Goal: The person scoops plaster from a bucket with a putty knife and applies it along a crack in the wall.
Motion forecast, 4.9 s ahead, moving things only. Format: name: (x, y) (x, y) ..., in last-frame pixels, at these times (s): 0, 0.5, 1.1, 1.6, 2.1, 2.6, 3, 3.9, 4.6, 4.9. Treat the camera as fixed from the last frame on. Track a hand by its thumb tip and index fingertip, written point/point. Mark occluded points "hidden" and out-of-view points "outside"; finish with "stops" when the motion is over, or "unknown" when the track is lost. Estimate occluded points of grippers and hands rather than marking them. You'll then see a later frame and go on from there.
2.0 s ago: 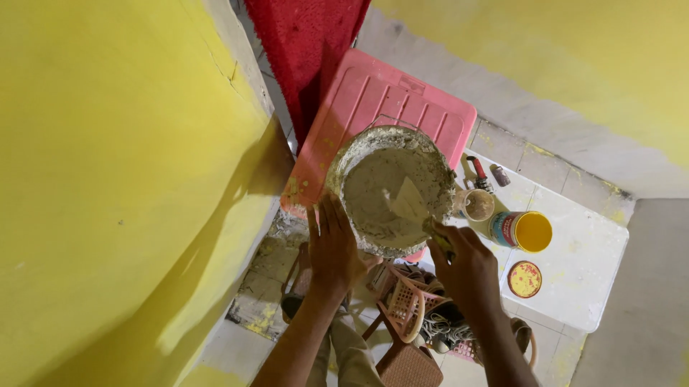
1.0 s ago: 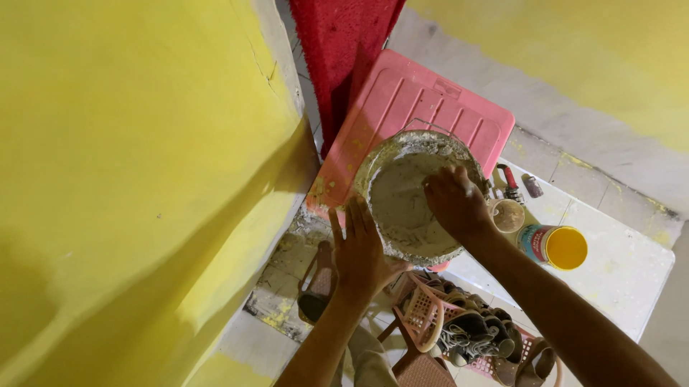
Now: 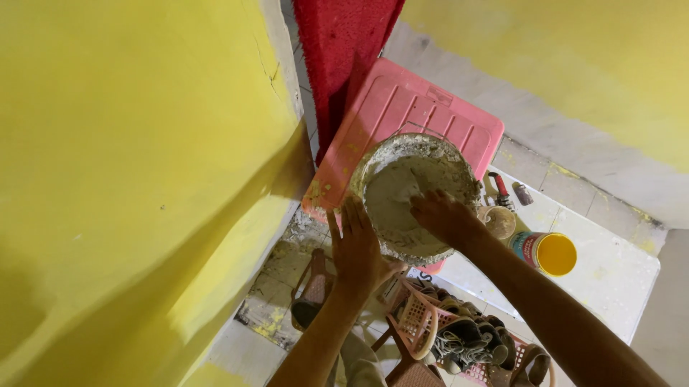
putty knife with black and yellow handle: (422, 190) (405, 203) (400, 190) (415, 190) (415, 191) (421, 203) (421, 196) (420, 201) (411, 207) (426, 194)
right hand: (427, 213)/(418, 205) (423, 223)/(409, 212) (406, 212)/(407, 199) (424, 200)/(421, 194) (429, 198)/(427, 192) (435, 215)/(437, 206) (432, 208)/(436, 197) (427, 215)/(429, 208) (425, 214)/(410, 203) (448, 188)/(433, 186)

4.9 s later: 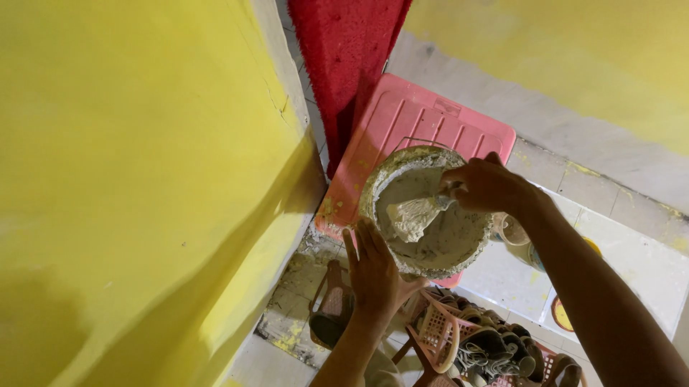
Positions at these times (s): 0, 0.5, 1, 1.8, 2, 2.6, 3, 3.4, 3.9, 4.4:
putty knife with black and yellow handle: (437, 202) (471, 242) (504, 240) hidden hidden hidden hidden hidden hidden hidden
left hand: (426, 282)/(366, 221) (400, 298)/(363, 241) (382, 354)/(337, 279) unknown
right hand: (459, 196)/(443, 194) (491, 253)/(488, 247) (516, 270)/(527, 251) unknown

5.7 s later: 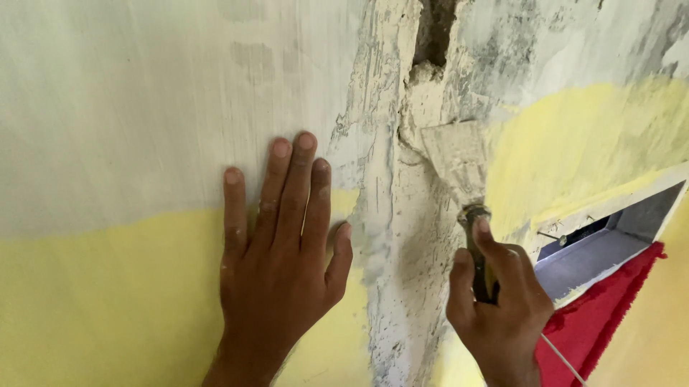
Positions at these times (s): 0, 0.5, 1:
putty knife with black and yellow handle: (472, 209) (416, 171) (465, 245)
left hand: (339, 222)/(317, 168) (327, 217)/(309, 170) (319, 210)/(308, 169)
right hand: (466, 249)/(480, 224) (406, 223)/(423, 185) (452, 285)/(475, 266)

